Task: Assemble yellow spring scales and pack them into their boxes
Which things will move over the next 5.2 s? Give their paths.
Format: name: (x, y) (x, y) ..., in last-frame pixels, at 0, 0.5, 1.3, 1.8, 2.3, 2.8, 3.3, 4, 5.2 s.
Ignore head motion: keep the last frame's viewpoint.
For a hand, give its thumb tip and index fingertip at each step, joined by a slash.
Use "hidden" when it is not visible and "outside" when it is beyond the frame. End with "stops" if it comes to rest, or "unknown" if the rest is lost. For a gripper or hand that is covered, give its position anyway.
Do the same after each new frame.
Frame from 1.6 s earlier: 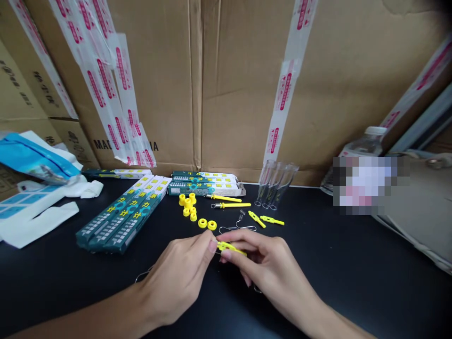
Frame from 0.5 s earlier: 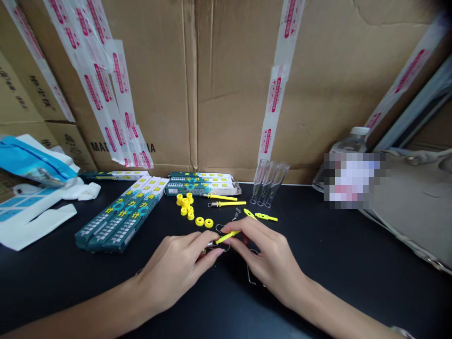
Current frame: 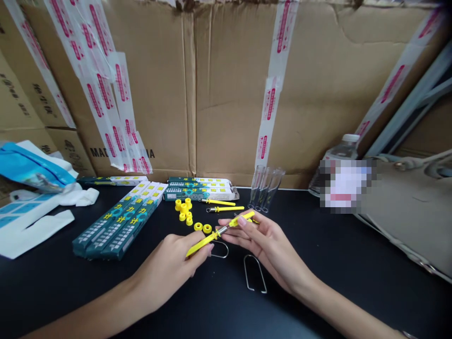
yellow rod with spring and hook: (202, 244) (208, 246) (209, 245) (201, 247) (192, 249) stops
flat yellow spring connector: (242, 219) (240, 220) (228, 235) (215, 241) (221, 241) (219, 233) (218, 234) (218, 238) (217, 234)
left hand: (210, 243)/(205, 259) (212, 246)/(210, 257) (213, 252)/(222, 241) (204, 237)/(212, 241) (207, 239)/(213, 239) (209, 238)/(211, 240) (207, 238)/(209, 241) (210, 241)/(212, 245) (207, 239)/(209, 242)
right hand: (241, 216)/(234, 220) (238, 219)/(234, 223) (224, 240)/(220, 239) (251, 219)/(245, 220) (251, 220)/(232, 210) (242, 219)/(237, 220) (242, 220)/(243, 217) (223, 238)/(222, 233) (238, 223)/(239, 239)

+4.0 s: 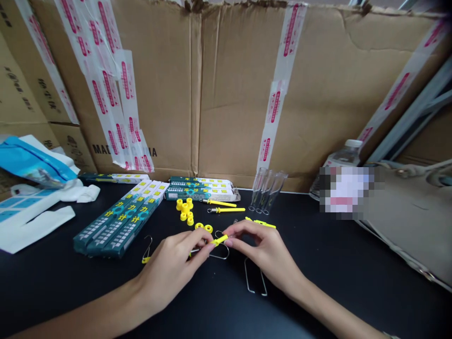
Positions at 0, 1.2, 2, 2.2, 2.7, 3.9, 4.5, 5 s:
clear plastic tube: (275, 192) (275, 192) (275, 192) (275, 192) (275, 192) (319, 183) (262, 208) (239, 223)
left hand: (211, 244)/(213, 248) (208, 241)/(210, 245) (210, 242)/(212, 245) (209, 243)/(211, 245) (208, 241)/(210, 245) (208, 242)/(212, 245) (208, 240)/(209, 245) (203, 243)/(194, 237)
right hand: (224, 241)/(223, 236) (241, 226)/(241, 243) (247, 223)/(235, 228) (238, 226)/(235, 230) (276, 200)/(274, 192) (316, 181)/(314, 181) (262, 211)/(258, 204) (243, 226)/(238, 219)

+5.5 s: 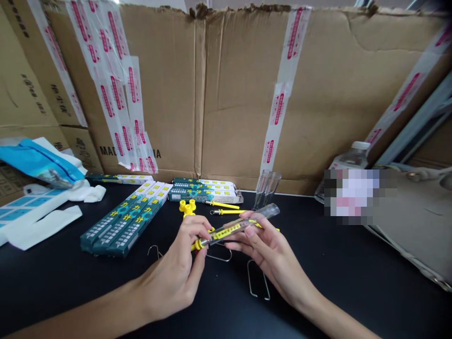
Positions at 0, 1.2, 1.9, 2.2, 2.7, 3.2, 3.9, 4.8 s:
yellow rod with spring and hook: (203, 243) (210, 236) (216, 232) (213, 229) (223, 233) (228, 232) (225, 233) (198, 219)
flat yellow spring connector: (229, 231) (247, 220) (255, 214) (254, 215) (263, 211) (269, 209) (272, 218) (210, 191)
clear plastic tube: (244, 223) (254, 216) (255, 214) (256, 215) (245, 220) (243, 222) (243, 228) (203, 206)
left hand: (202, 249)/(210, 239) (206, 240)/(220, 235) (204, 250)/(219, 225) (200, 233)/(207, 219) (212, 245)/(217, 222) (213, 248)/(209, 233) (218, 261)/(217, 230) (194, 229)/(195, 236)
right hand: (248, 225)/(241, 218) (254, 217)/(248, 210) (256, 216)/(251, 208) (253, 218)/(249, 210) (247, 222)/(243, 215) (244, 224)/(241, 215) (239, 231)/(236, 222) (259, 215)/(253, 218)

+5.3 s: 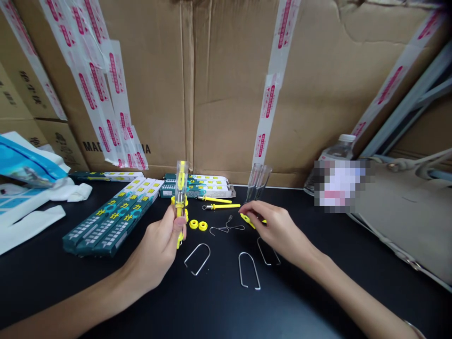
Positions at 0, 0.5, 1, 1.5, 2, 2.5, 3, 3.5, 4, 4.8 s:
yellow rod with spring and hook: (179, 215) (177, 212) (183, 216) (172, 209) (171, 208) (182, 211) (194, 222) (196, 224) (195, 224) (197, 220)
flat yellow spring connector: (182, 176) (177, 170) (189, 178) (160, 170) (162, 172) (204, 186) (222, 216) (225, 215) (226, 216) (236, 211)
clear plastic tube: (181, 197) (177, 194) (186, 197) (167, 193) (168, 194) (193, 199) (210, 219) (211, 220) (211, 219) (217, 216)
yellow end cap: hidden hidden hidden (182, 200) (188, 198) (245, 203) (244, 210) (243, 211) (243, 213) (250, 207)
left hand: (181, 216)/(185, 228) (180, 215)/(184, 225) (184, 220)/(189, 223) (176, 206)/(180, 208) (176, 206)/(179, 208) (175, 219)/(186, 213) (174, 229)/(190, 226) (182, 230)/(194, 223) (187, 228)/(191, 225) (194, 232)/(198, 211)
right hand: (248, 213)/(241, 215) (224, 237)/(214, 237) (218, 226)/(211, 217) (187, 217)/(190, 208) (188, 197)/(188, 195) (246, 208)/(241, 190) (242, 215)/(242, 208) (241, 214)/(238, 208) (241, 217)/(236, 208) (244, 210)/(241, 200)

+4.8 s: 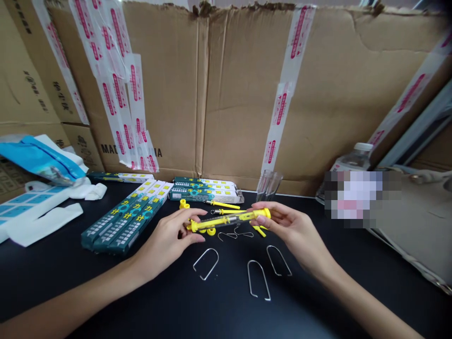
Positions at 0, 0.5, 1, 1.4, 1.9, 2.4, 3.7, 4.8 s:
yellow rod with spring and hook: (207, 224) (203, 218) (200, 211) (207, 213) (209, 216) (198, 210) (201, 211) (201, 231)
flat yellow spring connector: (246, 217) (247, 211) (250, 208) (250, 212) (247, 215) (249, 212) (248, 212) (239, 220)
clear plastic tube: (227, 220) (232, 214) (234, 209) (233, 212) (231, 215) (234, 211) (233, 211) (223, 224)
left hand: (204, 235)/(208, 214) (191, 203)/(198, 207) (197, 214)/(191, 209) (198, 218)/(198, 204) (195, 208)/(191, 214) (188, 202)/(184, 206) (190, 213)/(179, 214) (208, 239)/(209, 225)
right hand: (255, 216)/(252, 206) (260, 210)/(257, 202) (264, 207)/(259, 199) (261, 210)/(257, 202) (258, 213)/(255, 205) (259, 210)/(257, 203) (260, 212)/(257, 204) (257, 215)/(253, 203)

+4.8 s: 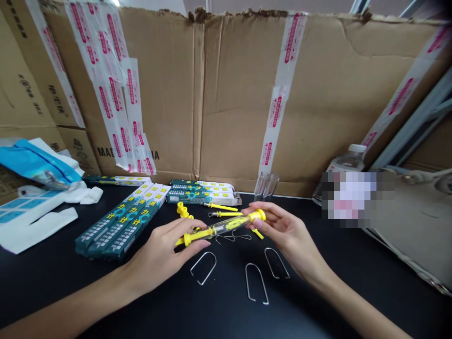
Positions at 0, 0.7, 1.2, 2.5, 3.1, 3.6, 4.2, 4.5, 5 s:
yellow rod with spring and hook: (198, 235) (191, 241) (185, 239) (196, 237) (200, 242) (197, 243) (190, 244) (190, 245) (181, 236)
flat yellow spring connector: (236, 223) (230, 227) (230, 226) (228, 228) (225, 233) (226, 237) (224, 240) (224, 239) (216, 213)
clear plastic tube: (220, 228) (215, 232) (213, 232) (212, 233) (212, 237) (214, 239) (213, 241) (212, 242) (204, 220)
yellow end cap: (258, 217) (251, 219) (249, 219) (242, 223) (238, 229) (237, 232) (235, 237) (235, 236) (227, 207)
left hand: (205, 243)/(206, 229) (208, 241)/(212, 229) (205, 236)/(201, 235) (205, 231)/(209, 230) (205, 232)/(210, 233) (208, 236)/(208, 243) (211, 243)/(210, 245) (209, 243)/(209, 246) (198, 222)/(199, 229)
right hand: (254, 218)/(250, 206) (248, 224)/(241, 210) (253, 218)/(243, 203) (245, 227)/(239, 213) (242, 233)/(236, 219) (240, 234)/(238, 225) (235, 244)/(239, 236) (234, 244)/(237, 235) (260, 217)/(246, 193)

